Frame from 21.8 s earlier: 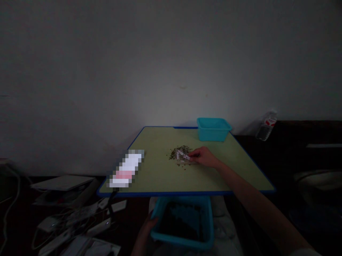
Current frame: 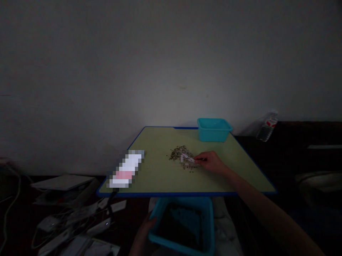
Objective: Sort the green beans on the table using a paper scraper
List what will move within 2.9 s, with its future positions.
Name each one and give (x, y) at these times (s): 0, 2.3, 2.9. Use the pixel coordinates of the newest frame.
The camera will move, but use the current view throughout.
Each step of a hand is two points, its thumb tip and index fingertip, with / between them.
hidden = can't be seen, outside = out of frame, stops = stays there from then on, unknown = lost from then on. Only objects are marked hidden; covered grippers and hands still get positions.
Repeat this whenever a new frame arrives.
left hand: (159, 214)/(163, 205) (157, 215)/(164, 209) (158, 216)/(161, 212)

